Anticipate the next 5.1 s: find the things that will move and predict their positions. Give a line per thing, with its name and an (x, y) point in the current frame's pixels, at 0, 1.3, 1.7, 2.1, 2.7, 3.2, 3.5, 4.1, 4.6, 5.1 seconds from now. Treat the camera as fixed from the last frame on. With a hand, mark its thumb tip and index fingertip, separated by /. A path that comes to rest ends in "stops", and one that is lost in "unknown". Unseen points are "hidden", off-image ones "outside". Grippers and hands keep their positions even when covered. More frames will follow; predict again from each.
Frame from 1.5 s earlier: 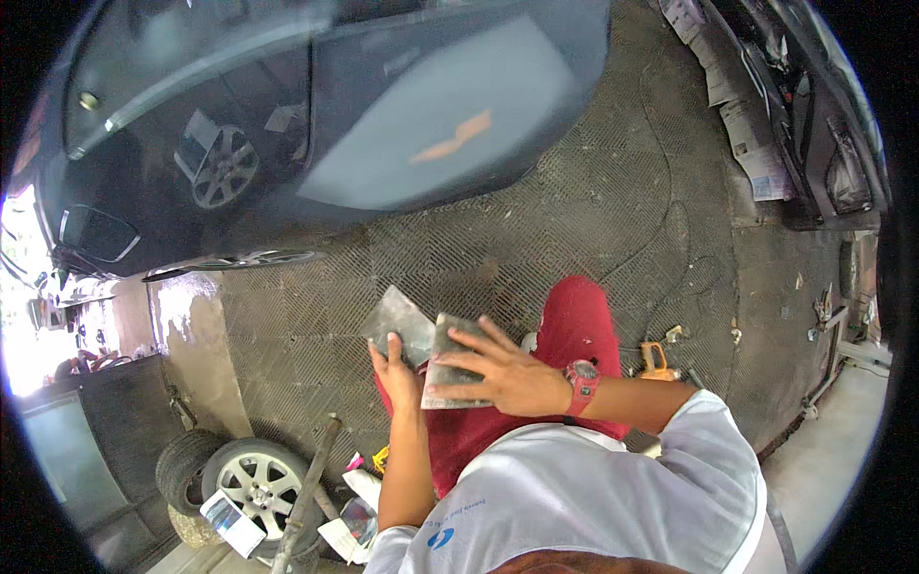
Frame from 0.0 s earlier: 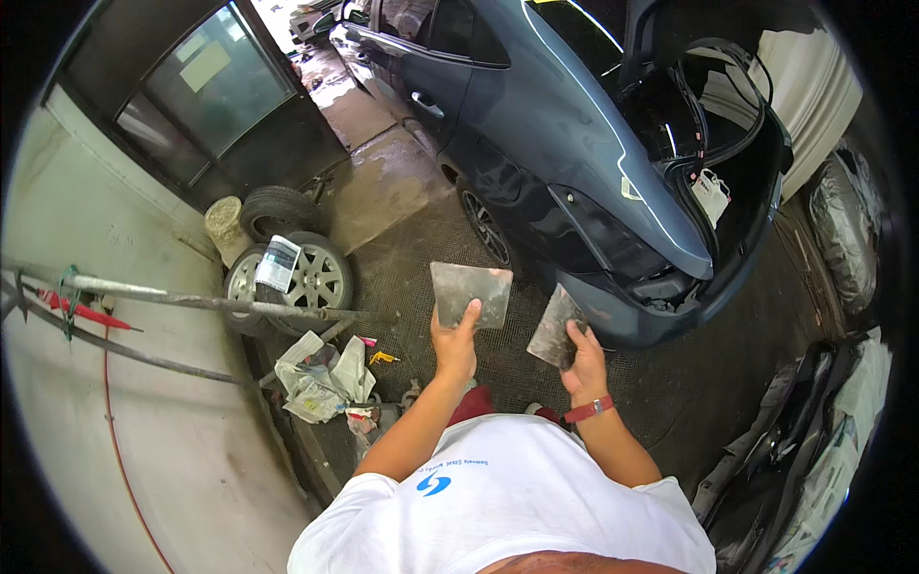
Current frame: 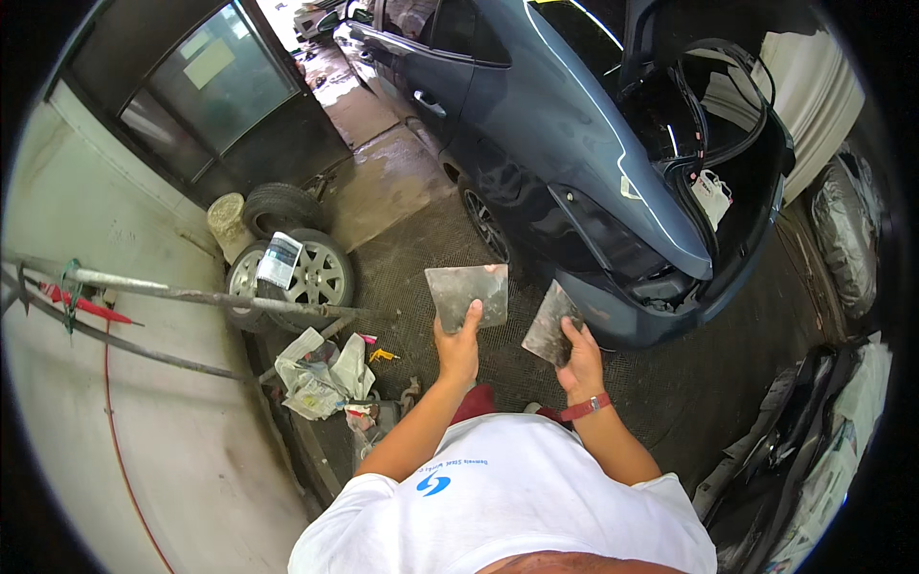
flat metal putty spreader: (467, 296) (414, 387) (385, 426) (375, 490) (527, 528) outside outside outside hidden hidden
flat metal putty spreader: (553, 324) (432, 335) (362, 398) (384, 468) (492, 501) outside outside outside hidden outside
left hand: (474, 303)/(464, 294) (430, 392)/(397, 374) (405, 432)/(364, 402) (387, 496)/(360, 482) (543, 524)/(518, 518) outside outside outside unknown
right hand: (565, 321)/(563, 309) (428, 327)/(418, 304) (355, 395)/(340, 374) (372, 467)/(358, 466) (490, 504)/(474, 499) outside outside outside unknown

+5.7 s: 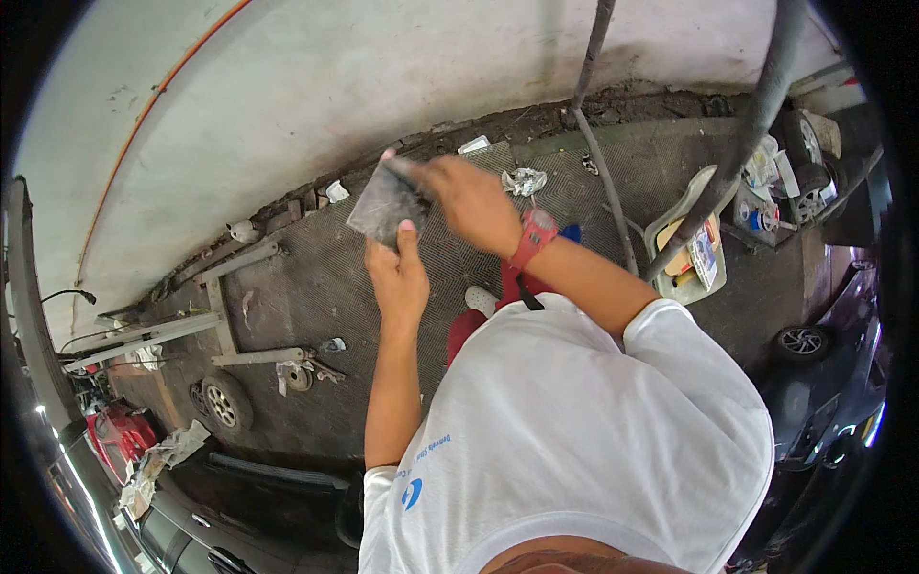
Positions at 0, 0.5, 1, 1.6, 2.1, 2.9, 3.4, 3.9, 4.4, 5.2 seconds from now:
flat metal putty spreader: (385, 207) (379, 209) (385, 166) (399, 130) (443, 80) (533, 191) (635, 313) (651, 432) (659, 474) (710, 482)
flat metal putty spreader: (406, 172) (539, 78) (569, 47) (504, 39) (493, 78) (468, 169) (564, 280) (640, 416) (683, 433) (728, 449)
left hand: (407, 226)/(403, 226) (385, 222)/(385, 226) (390, 174)/(386, 180) (372, 136)/(384, 134) (408, 97)/(426, 91) (480, 189)/(483, 171) (564, 302)/(569, 276) (634, 441)/(638, 416) (633, 474)/(633, 453) (724, 455)/(725, 445)
right hand: (443, 194)/(419, 170) (535, 61)/(543, 49) (560, 31)/(561, 26) (511, 38)/(509, 31) (457, 88)/(452, 88) (546, 182)/(559, 186) (648, 309)/(653, 301) (665, 438)/(673, 430) (659, 479)/(670, 472) (714, 490)/(713, 478)

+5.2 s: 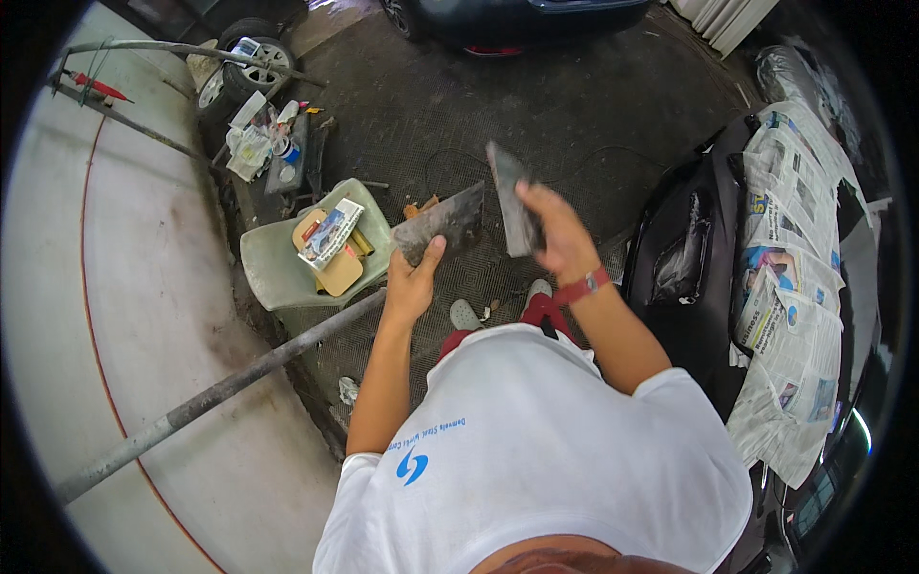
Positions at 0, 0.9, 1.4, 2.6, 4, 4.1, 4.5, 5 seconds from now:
flat metal putty spreader: (513, 198) (531, 153) (486, 197) (473, 230) (511, 175) (498, 217) (462, 150) (455, 169)
flat metal putty spreader: (439, 222) (475, 176) (452, 195) (445, 178) (438, 215) (391, 190) (438, 186) (460, 216)
left hand: (442, 240)/(440, 224) (499, 196)/(484, 187) (451, 199)/(460, 182) (453, 207)/(447, 187) (425, 205)/(427, 198) (395, 191)/(390, 196) (446, 206)/(438, 190) (421, 212)/(442, 200)
right hand: (521, 186)/(510, 189) (535, 139)/(536, 135) (488, 182)/(486, 164) (480, 199)/(476, 189) (510, 165)/(508, 160) (510, 206)/(494, 193) (495, 173)/(477, 158) (499, 170)/(477, 171)

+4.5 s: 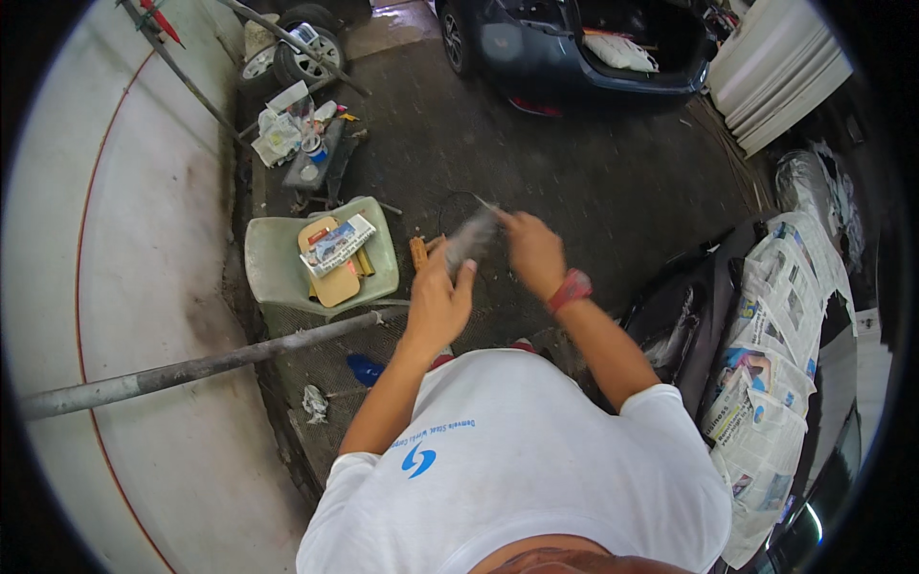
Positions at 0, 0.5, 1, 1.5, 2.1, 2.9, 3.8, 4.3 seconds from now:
flat metal putty spreader: (491, 208) (480, 225) (525, 238) (531, 234) (538, 236) (518, 274) (458, 253) (500, 229)
flat metal putty spreader: (468, 241) (477, 271) (466, 251) (477, 277) (463, 262) (477, 254) (446, 239) (424, 269)
left hand: (471, 263)/(466, 245) (442, 260)/(463, 251) (475, 273)/(423, 222) (482, 288)/(488, 282) (469, 278)/(467, 259) (476, 274)/(477, 254) (452, 255)/(444, 259) (430, 275)/(433, 270)
right hand: (517, 238)/(503, 219) (522, 236)/(500, 231) (537, 235)/(545, 223) (529, 233)/(535, 219) (546, 236)/(544, 221) (533, 261)/(518, 272) (489, 279)/(466, 250) (513, 221)/(521, 206)

